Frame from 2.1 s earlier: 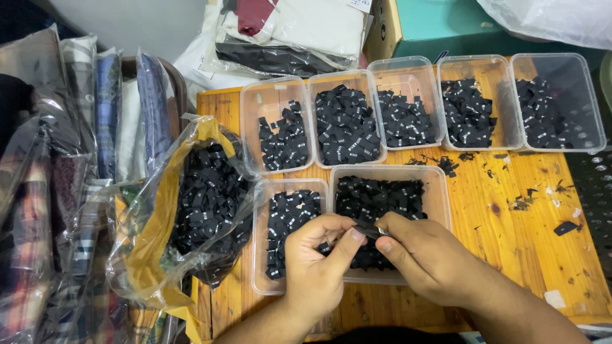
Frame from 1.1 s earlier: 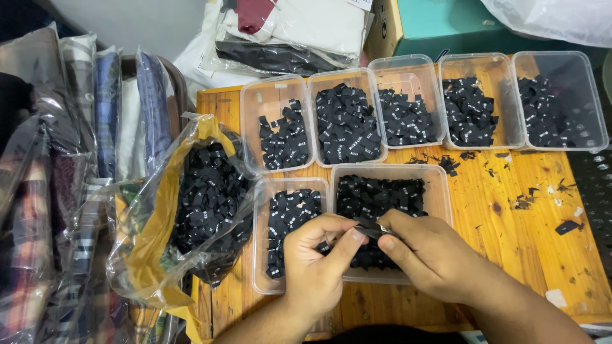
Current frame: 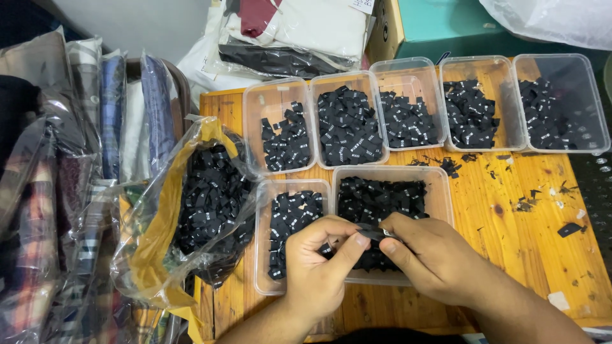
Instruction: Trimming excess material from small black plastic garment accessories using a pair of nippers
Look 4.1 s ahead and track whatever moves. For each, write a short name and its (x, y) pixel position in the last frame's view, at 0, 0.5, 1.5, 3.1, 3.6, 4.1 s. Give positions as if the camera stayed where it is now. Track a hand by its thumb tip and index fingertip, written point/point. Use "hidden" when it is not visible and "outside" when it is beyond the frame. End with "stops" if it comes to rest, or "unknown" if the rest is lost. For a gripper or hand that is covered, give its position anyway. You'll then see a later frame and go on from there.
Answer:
black metal thread nippers: (385, 233) (388, 230) (389, 222) (444, 183) (459, 175) (540, 164)
small black garment tag: (367, 231) (368, 230) (372, 229) hidden (421, 190) (475, 167)
left hand: (363, 235)/(362, 237) (362, 234)/(363, 237) (364, 234)/(369, 231) (361, 306)/(338, 309) unknown
right hand: (385, 245)/(389, 248) (390, 240)/(389, 244) (391, 235)/(382, 236) (419, 194)/(421, 202) (431, 189)/(434, 194) (503, 158)/(503, 165)

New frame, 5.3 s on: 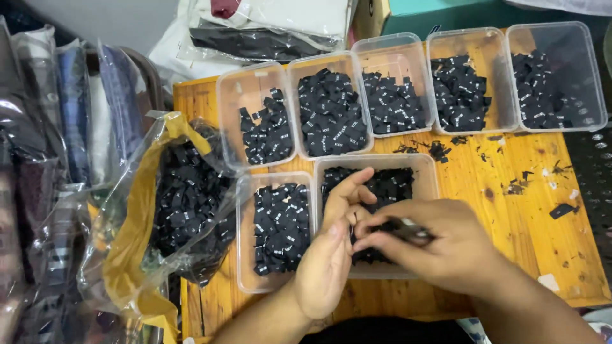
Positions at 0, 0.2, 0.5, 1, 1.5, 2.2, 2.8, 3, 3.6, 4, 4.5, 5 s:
black metal thread nippers: (406, 229) (387, 228) (417, 194) (415, 195) (399, 216) (387, 227) (389, 223) (390, 227) (391, 228) (390, 227) (401, 200) (424, 200)
small black garment tag: (369, 229) (362, 232) (373, 212) (375, 215) (366, 213) (361, 225) (360, 223) (362, 226) (365, 228) (364, 227) (358, 207) (371, 216)
left hand: (339, 224)/(370, 174) (347, 230)/(368, 175) (363, 222)/(373, 190) (377, 225)/(369, 211) (361, 217)/(364, 220) (356, 226)/(355, 230) (356, 226)/(357, 231) (357, 227)/(358, 235) (358, 228)/(359, 238) (358, 227)/(359, 237) (355, 219)/(351, 204) (365, 230)/(378, 210)
right hand: (373, 239)/(369, 224) (357, 244)/(358, 218) (379, 217)/(374, 210) (420, 203)/(392, 200) (402, 229)/(396, 225) (387, 240)/(386, 236) (394, 235)/(389, 234) (393, 239)/(389, 235) (390, 240)/(392, 237) (390, 239)/(391, 236) (408, 210)/(399, 216) (404, 220)/(398, 215)

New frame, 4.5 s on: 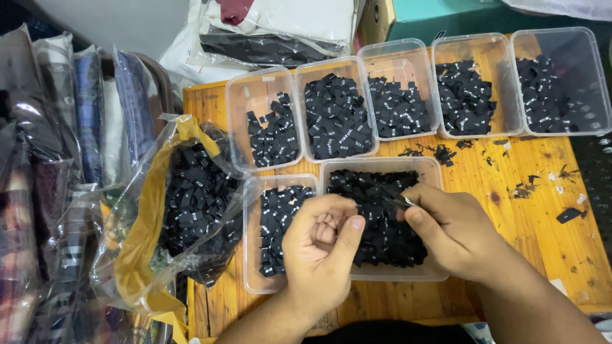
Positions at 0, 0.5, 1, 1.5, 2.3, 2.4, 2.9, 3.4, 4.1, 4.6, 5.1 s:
black metal thread nippers: (404, 202) (427, 202) (418, 216) (418, 203) (384, 223) (385, 222) (381, 224) stops
small black garment tag: (361, 208) (374, 217) (386, 225) (383, 219) (358, 212) stops
left hand: (358, 219)/(355, 205) (368, 231)/(381, 211) (382, 233)/(391, 210) (377, 226)/(377, 218) (352, 218)/(342, 209) (352, 219)/(343, 210) (352, 220)/(340, 213) stops
right hand: (411, 212)/(402, 218) (407, 221)/(401, 217) (397, 233)/(404, 233) (399, 223)/(395, 212) (387, 238)/(374, 231) (385, 238)/(374, 229) (382, 239)/(377, 238) stops

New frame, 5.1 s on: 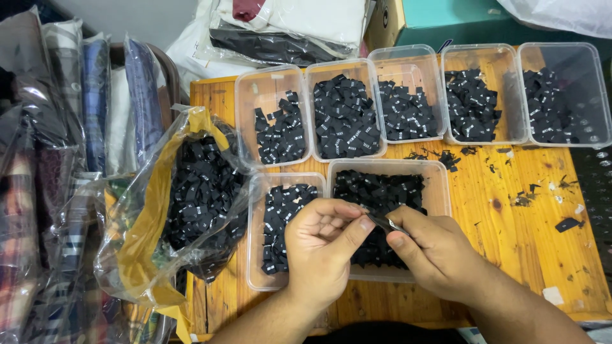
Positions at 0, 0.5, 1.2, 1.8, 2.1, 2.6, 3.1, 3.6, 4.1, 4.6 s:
black metal thread nippers: (390, 225) (391, 225) (388, 222) (416, 204) (455, 173) (478, 153) stops
small black garment tag: (370, 214) (371, 214) (370, 213) (366, 207) (380, 211) (390, 224) hidden hidden hidden hidden
small clear plastic tub of black tags: (287, 231) (287, 231) (287, 231) (287, 231) (287, 231) (287, 231) (287, 231) (287, 231) (288, 232) (294, 249)
left hand: (368, 223)/(355, 215) (369, 222)/(357, 216) (368, 221)/(356, 215) (367, 214)/(355, 209) (374, 216)/(374, 213) (383, 226)/(391, 223) (402, 241)/(413, 226) (417, 218)/(426, 188) (411, 208)/(412, 205) (415, 202)/(428, 187)
right hand: (392, 237)/(388, 238) (393, 236)/(387, 238) (393, 233)/(391, 238) (420, 218)/(412, 223) (463, 186)/(446, 200) (487, 170)/(460, 177) (456, 155)/(463, 156) (465, 154)/(465, 157) (464, 155)/(464, 157) (462, 160)/(461, 161)

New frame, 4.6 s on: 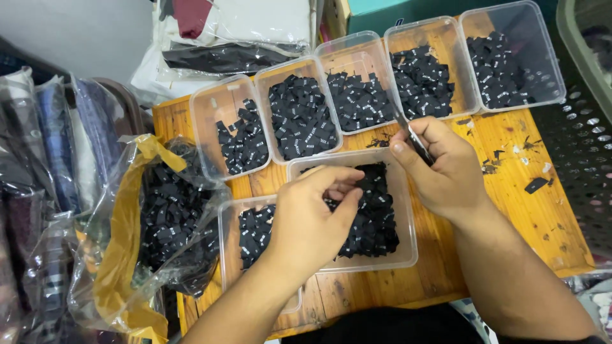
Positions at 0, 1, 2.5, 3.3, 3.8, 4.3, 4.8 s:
black metal thread nippers: (412, 138) (395, 185) (354, 227) stops
small black garment tag: (358, 183) (366, 200) (316, 226) stops
left hand: (355, 193)/(364, 177) (363, 210)/(360, 189) (312, 229)/(317, 222) (314, 231)/(316, 226) (312, 232)/(315, 230) stops
right hand: (398, 144)/(399, 146) (375, 199)/(375, 202) (356, 241)/(352, 237) (354, 241)/(352, 236) (352, 243)/(350, 238) stops

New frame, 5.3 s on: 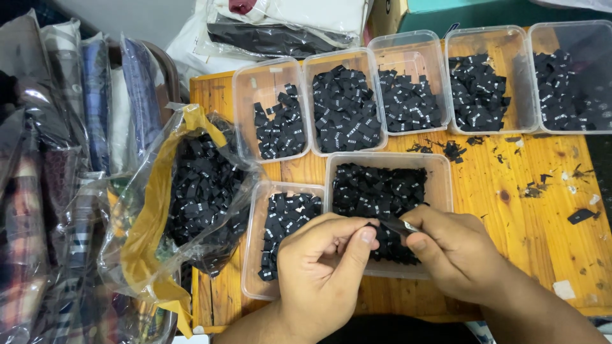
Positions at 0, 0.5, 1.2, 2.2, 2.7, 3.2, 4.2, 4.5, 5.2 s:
black metal thread nippers: (405, 226) (401, 232) (400, 233) (408, 220) (439, 226) (411, 236) (406, 242) (424, 220) (438, 226)
small black garment tag: (375, 225) (378, 228) (381, 229) (384, 225) (393, 229) (390, 234) (386, 242) (385, 229) (406, 237)
left hand: (368, 230)/(376, 228) (371, 231)/(377, 234) (375, 236)/(378, 241) (374, 237)/(375, 215) (380, 240)/(378, 209) (378, 239)/(386, 242) (379, 242)/(384, 249) (379, 238)/(383, 214) (390, 248)/(410, 228)
right hand: (411, 240)/(401, 239) (403, 246)/(393, 244) (407, 244)/(395, 244) (416, 234)/(401, 238) (422, 239)/(412, 228) (416, 253)/(402, 244) (406, 256)/(396, 248) (433, 243)/(411, 236) (412, 241)/(409, 234)

